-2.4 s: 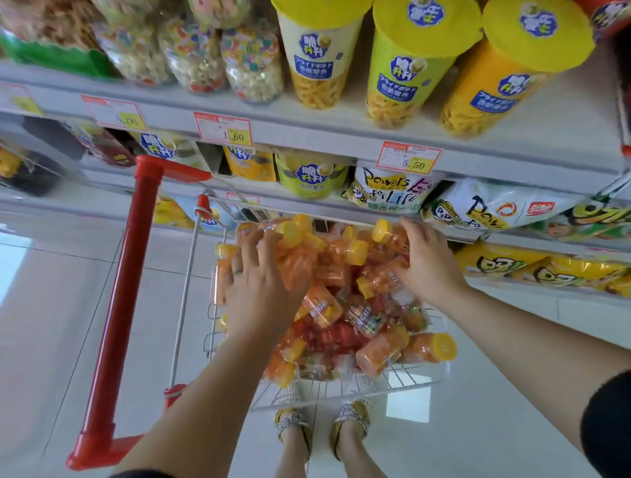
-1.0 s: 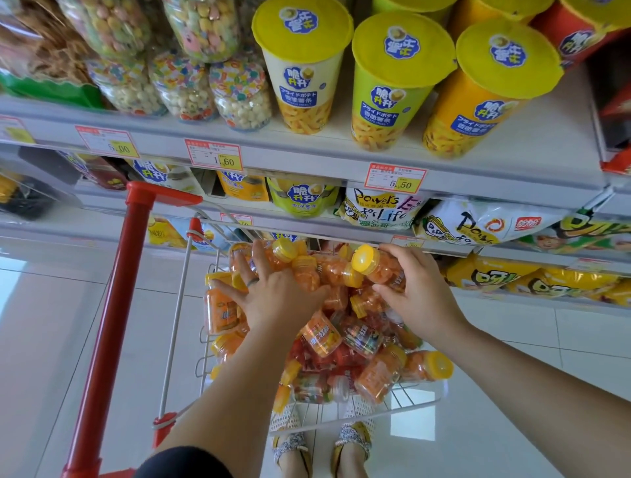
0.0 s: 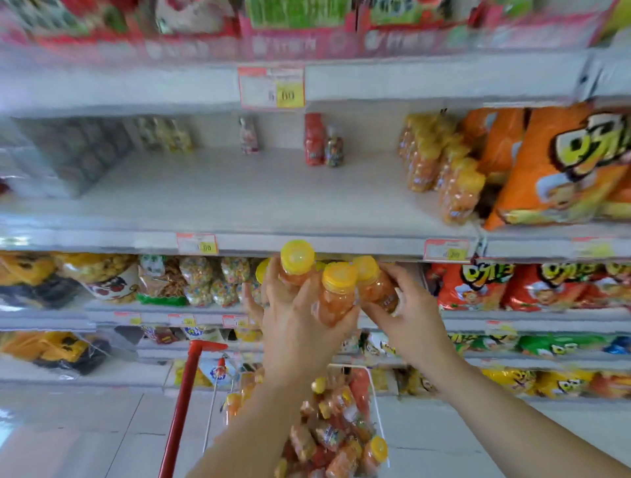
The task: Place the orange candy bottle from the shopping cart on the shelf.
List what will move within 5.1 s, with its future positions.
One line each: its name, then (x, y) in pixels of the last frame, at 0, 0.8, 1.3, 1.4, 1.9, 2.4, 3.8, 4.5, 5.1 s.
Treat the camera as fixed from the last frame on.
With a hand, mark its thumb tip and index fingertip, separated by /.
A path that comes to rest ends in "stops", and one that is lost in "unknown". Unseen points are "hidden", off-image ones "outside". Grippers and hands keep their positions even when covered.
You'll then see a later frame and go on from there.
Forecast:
orange candy bottle with yellow cap: (375, 283) (419, 195) (422, 184) (427, 182) stops
orange candy bottle with yellow cap: (337, 293) (331, 193) (339, 196) (336, 195) (338, 197) (353, 185) (399, 193) (433, 197) (434, 194)
orange candy bottle with yellow cap: (296, 266) (296, 155) (306, 160) (303, 160) (307, 162) (318, 151) (306, 184) (308, 185) (331, 188)
left hand: (362, 309)/(327, 272) (351, 210)/(327, 177) (357, 214)/(337, 184) (355, 212)/(334, 182) (357, 212)/(335, 183) (372, 201)/(353, 183) (325, 228)/(333, 194) (327, 230)/(335, 196) (326, 220)/(333, 214)
right hand: (358, 305)/(372, 269) (406, 207)/(422, 194) (388, 219)/(394, 213) (390, 217)/(397, 209) (397, 218)/(403, 208) (340, 222)/(351, 191) (368, 226)/(379, 213) (394, 227)/(409, 215) (324, 213)/(347, 200)

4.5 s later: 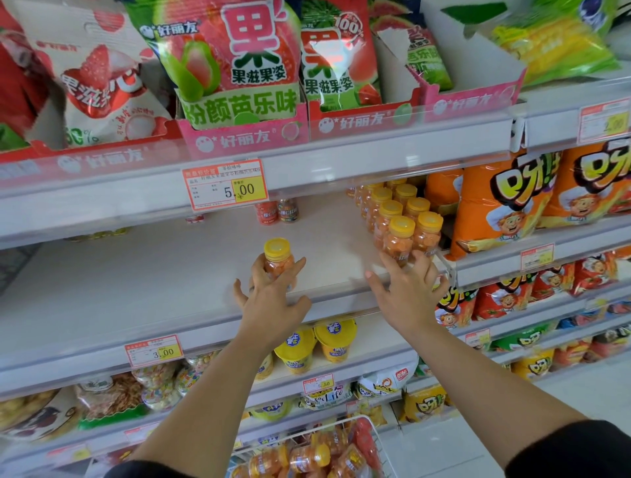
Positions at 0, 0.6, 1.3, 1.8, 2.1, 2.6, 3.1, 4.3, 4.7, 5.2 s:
orange candy bottle with yellow cap: (278, 260) (306, 260) (332, 228) (332, 219) (335, 196) (333, 187) (336, 183) (333, 187) stops
left hand: (304, 296)/(304, 258) (302, 290)/(310, 283) (263, 272)/(267, 259) (265, 260)/(273, 250) (267, 257)/(275, 249) (265, 258)/(274, 255) (265, 259)/(274, 254) (269, 389)/(276, 376) outside outside
right hand: (369, 275)/(379, 259) (297, 279)/(316, 258) (318, 255)/(337, 221) (311, 258)/(321, 240) (312, 229)/(324, 212) (311, 221)/(330, 199) (310, 213)/(331, 193) (314, 390)/(306, 385) outside outside

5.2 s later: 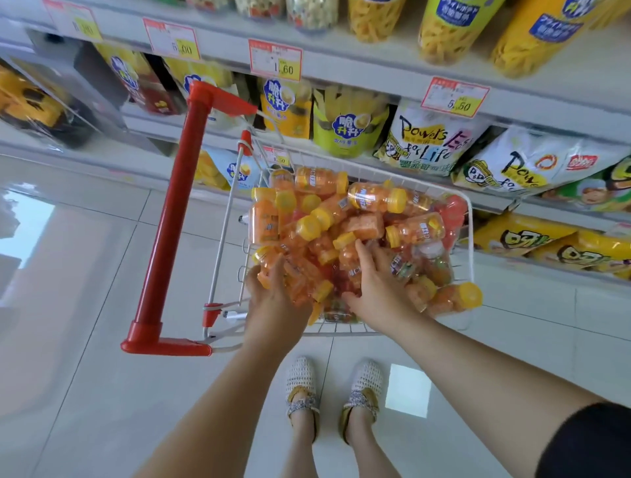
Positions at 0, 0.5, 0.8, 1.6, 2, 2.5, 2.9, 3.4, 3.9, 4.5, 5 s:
orange candy bottle with yellow cap: (350, 254) (350, 258) (372, 253) hidden hidden hidden hidden hidden hidden hidden hidden
orange candy bottle with yellow cap: (294, 279) (301, 270) (330, 270) hidden hidden hidden hidden hidden hidden hidden hidden
left hand: (312, 302)/(282, 258) (306, 280)/(283, 255) (367, 289)/(317, 243) unknown
right hand: (342, 294)/(359, 242) (350, 275)/(364, 250) (361, 274)/(380, 243) unknown

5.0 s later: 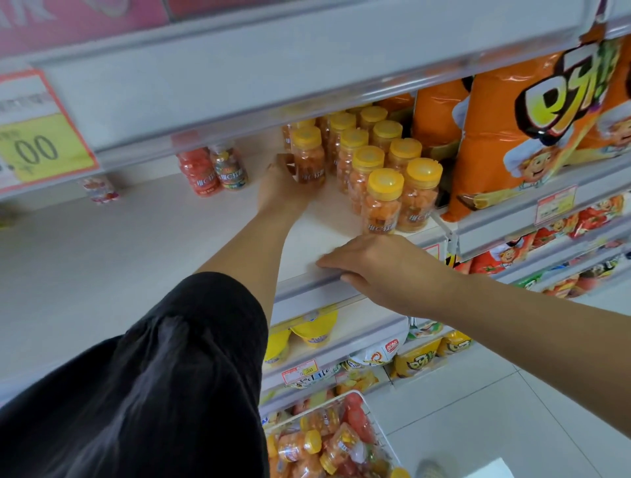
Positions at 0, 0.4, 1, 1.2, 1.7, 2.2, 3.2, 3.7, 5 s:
orange candy bottle with yellow cap: hidden hidden (338, 451) (338, 451) (338, 451) (338, 449) (327, 452) (315, 292) (315, 177)
orange candy bottle with yellow cap: hidden hidden hidden hidden hidden outside outside (229, 392) (184, 305)
orange candy bottle with yellow cap: hidden hidden hidden hidden hidden outside outside (150, 397) (114, 306)
left hand: (323, 176)/(297, 160) (329, 168)/(299, 156) (279, 231)/(276, 204) (263, 358)/(269, 337) outside outside outside (256, 390)/(234, 379) (202, 307)/(191, 304)
right hand: (344, 275)/(317, 261) (347, 276)/(316, 260) (345, 281)/(322, 273) (332, 373)/(322, 369) (359, 470)/(343, 451) (357, 452)/(337, 428) outside/(336, 441) (301, 348)/(308, 293) (286, 238)/(303, 211)

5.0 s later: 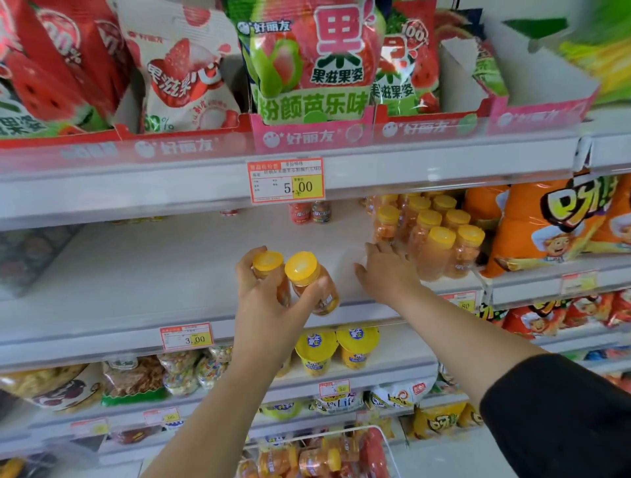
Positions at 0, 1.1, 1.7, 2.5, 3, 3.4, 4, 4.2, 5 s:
orange candy bottle with yellow cap: (312, 282) (342, 257) (383, 246) (400, 236) stops
orange candy bottle with yellow cap: (269, 274) (299, 250) (295, 255) (300, 254) (370, 266) (386, 263) (401, 255) (402, 253) (415, 251)
left hand: (323, 285)/(306, 286) (348, 262)/(331, 257) (302, 272)/(322, 262) (310, 271)/(328, 257) (381, 286)/(359, 227) (402, 280)/(383, 247) (414, 273)/(391, 242) (415, 271)/(390, 238) outside
right hand: (357, 264)/(370, 248) (336, 281)/(344, 256) (372, 283)/(382, 258) (359, 274)/(371, 260) (426, 304)/(422, 291) (437, 308)/(429, 292) (436, 313)/(427, 295) (437, 315)/(425, 297) outside

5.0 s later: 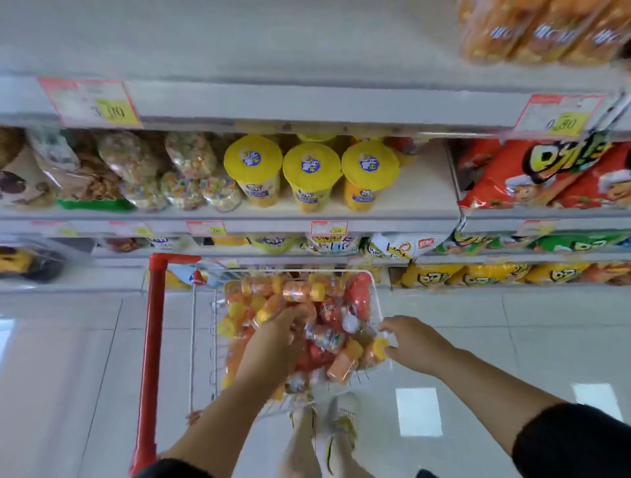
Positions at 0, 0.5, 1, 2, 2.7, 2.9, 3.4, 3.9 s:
orange candy bottle with yellow cap: (374, 352) (372, 353) (399, 329) outside outside outside outside outside
orange candy bottle with yellow cap: (345, 362) (347, 358) (352, 333) outside outside outside outside outside
left hand: (301, 333)/(309, 316) (348, 371)/(331, 348) (355, 345)/(338, 334) (288, 14)/outside outside outside outside outside
right hand: (384, 351)/(376, 333) (376, 361)/(372, 339) (399, 330)/(404, 311) outside (345, 42)/(371, 13) outside outside outside

